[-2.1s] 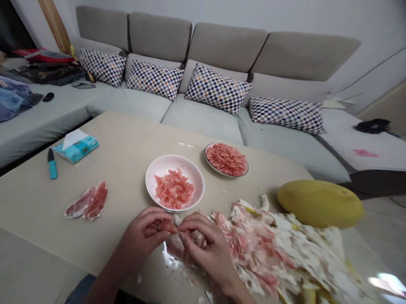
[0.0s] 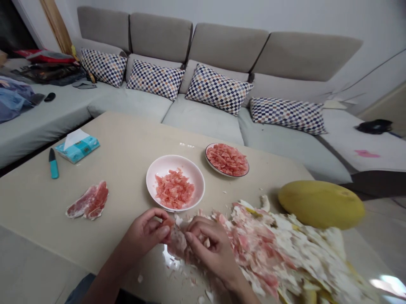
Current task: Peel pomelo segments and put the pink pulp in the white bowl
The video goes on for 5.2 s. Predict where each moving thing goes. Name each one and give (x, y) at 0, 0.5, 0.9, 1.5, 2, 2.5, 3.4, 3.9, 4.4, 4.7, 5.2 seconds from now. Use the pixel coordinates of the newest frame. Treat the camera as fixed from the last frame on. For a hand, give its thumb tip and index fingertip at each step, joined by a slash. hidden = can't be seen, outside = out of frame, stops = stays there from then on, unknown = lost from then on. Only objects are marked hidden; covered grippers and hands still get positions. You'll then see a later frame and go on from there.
small pink pomelo pulp piece: (167, 227) (170, 226) (172, 224) (172, 223) (170, 222) (174, 197) (172, 191) (177, 195) (178, 197) (176, 195) (174, 195)
left hand: (171, 226)/(169, 223) (172, 228)/(171, 226) (175, 228)/(171, 224) (175, 225)/(173, 223) (172, 218)/(173, 221) (173, 194)/(176, 193) (170, 188)/(175, 188) (181, 200)/(175, 195) (181, 200)/(176, 194) (178, 197)/(174, 191) (180, 201)/(174, 193)
right hand: (184, 231)/(191, 244) (181, 231)/(191, 241) (177, 240)/(179, 218) (179, 229)/(174, 221) (188, 217)/(185, 221) (180, 206)/(182, 196) (186, 189)/(182, 181) (180, 199)/(176, 193) (181, 198)/(175, 196) (179, 197)/(174, 192) (178, 197)/(175, 193)

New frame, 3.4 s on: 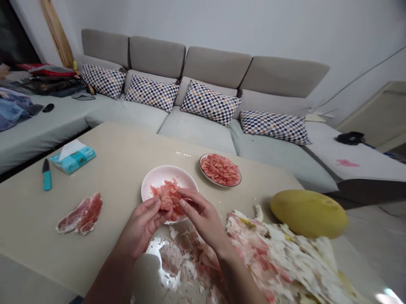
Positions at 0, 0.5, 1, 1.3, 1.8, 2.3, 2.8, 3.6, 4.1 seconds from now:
left hand: (164, 200)/(169, 199) (175, 212)/(169, 206) (174, 211)/(170, 205) (172, 209)/(168, 203) (174, 213)/(169, 204) (162, 204)/(161, 200) (167, 208)/(165, 203) (162, 203)/(160, 202) (170, 210)/(168, 199)
right hand: (180, 201)/(176, 192) (174, 211)/(170, 205) (174, 209)/(169, 207) (173, 208)/(168, 203) (171, 209)/(169, 205) (174, 209)/(172, 201) (170, 210)/(169, 203) (180, 204)/(177, 205) (170, 213)/(168, 209)

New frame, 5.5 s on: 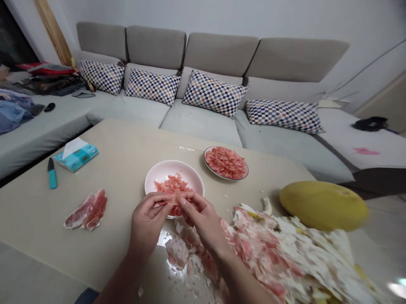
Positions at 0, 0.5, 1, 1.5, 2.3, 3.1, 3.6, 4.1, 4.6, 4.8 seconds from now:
small pink pomelo pulp piece: (177, 198) (182, 194) (180, 198) (182, 194) (175, 200) (181, 207) (179, 208) (167, 200) (175, 205) (176, 207)
left hand: (172, 203)/(170, 199) (170, 197)/(173, 191) (176, 199)/(174, 198) (170, 194)/(170, 191) (171, 196)/(166, 194) (180, 206)/(176, 201) (177, 206)/(175, 202) (165, 196)/(164, 193) (173, 198)/(172, 198) (176, 200)/(175, 200)
right hand: (179, 198)/(179, 201) (191, 190)/(187, 197) (181, 197)/(179, 201) (189, 192)/(185, 200) (179, 201)/(177, 197) (185, 206)/(182, 208) (183, 206)/(184, 210) (188, 230)/(190, 242) (185, 210)/(178, 203) (186, 211)/(179, 206)

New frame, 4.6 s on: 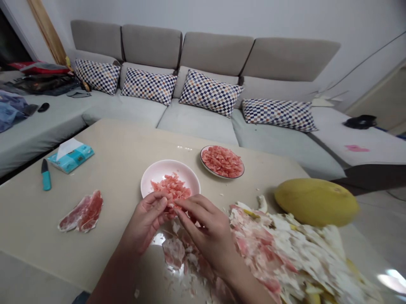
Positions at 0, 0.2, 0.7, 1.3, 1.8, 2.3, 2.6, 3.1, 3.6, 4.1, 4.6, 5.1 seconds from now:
small pink pomelo pulp piece: (170, 205) (171, 207) (176, 213) (176, 216) (169, 211) (167, 208) (172, 210) (174, 215) (176, 216) (166, 200) (177, 209) (193, 220)
left hand: (168, 198)/(168, 198) (171, 200)/(170, 199) (179, 216)/(177, 209) (178, 220)/(181, 214) (174, 217)/(174, 209) (172, 213)/(170, 204) (172, 214)/(171, 205) (175, 210)/(173, 210) (176, 212)/(174, 213) (169, 204)/(170, 190) (156, 196)/(164, 195) (187, 224)/(193, 210)
right hand: (180, 210)/(173, 203) (181, 211)/(174, 206) (185, 212)/(182, 216) (189, 215)/(184, 219) (197, 218)/(193, 224) (187, 225)/(185, 231) (185, 216)/(175, 212) (183, 220)/(177, 210) (186, 215)/(180, 216) (190, 220)/(187, 230) (191, 217)/(191, 230) (198, 204)/(183, 188)

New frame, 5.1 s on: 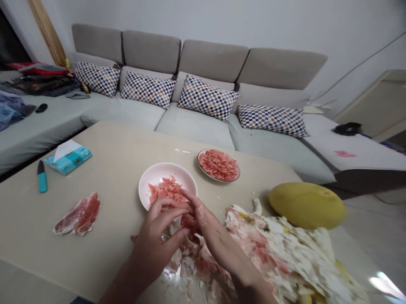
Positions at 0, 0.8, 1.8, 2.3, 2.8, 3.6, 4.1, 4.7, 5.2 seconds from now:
small pink pomelo pulp piece: (189, 222) (172, 208) (163, 202) (170, 207) (172, 205) (169, 202) (164, 202) (173, 208) (174, 211)
left hand: (184, 227)/(190, 212) (173, 211)/(172, 207) (162, 199)/(160, 197) (170, 204)/(165, 204) (169, 204)/(166, 203) (166, 201)/(163, 199) (162, 199)/(160, 193) (171, 206)/(169, 203) (172, 208)/(170, 205)
right hand: (194, 207)/(180, 191) (175, 209)/(172, 208) (176, 203)/(174, 187) (172, 211)/(168, 205) (175, 203)/(173, 202) (174, 204)/(172, 197) (178, 200)/(176, 188) (178, 208)/(172, 206) (184, 209)/(181, 213)

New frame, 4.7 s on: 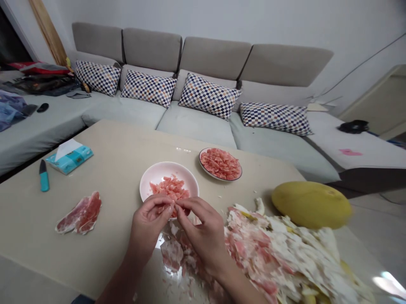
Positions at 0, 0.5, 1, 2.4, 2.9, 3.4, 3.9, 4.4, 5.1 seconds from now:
left hand: (173, 206)/(170, 202) (174, 208)/(171, 204) (176, 215)/(174, 206) (174, 216)/(175, 210) (173, 218)/(173, 210) (174, 217)/(171, 206) (174, 216)/(173, 205) (169, 213)/(168, 203) (173, 216)/(179, 211)
right hand: (180, 207)/(174, 205) (185, 209)/(182, 212) (189, 206)/(187, 211) (184, 212)/(179, 212) (180, 214)/(177, 218) (188, 212)/(185, 217) (175, 208)/(175, 210) (179, 202)/(179, 216) (178, 206)/(179, 218)

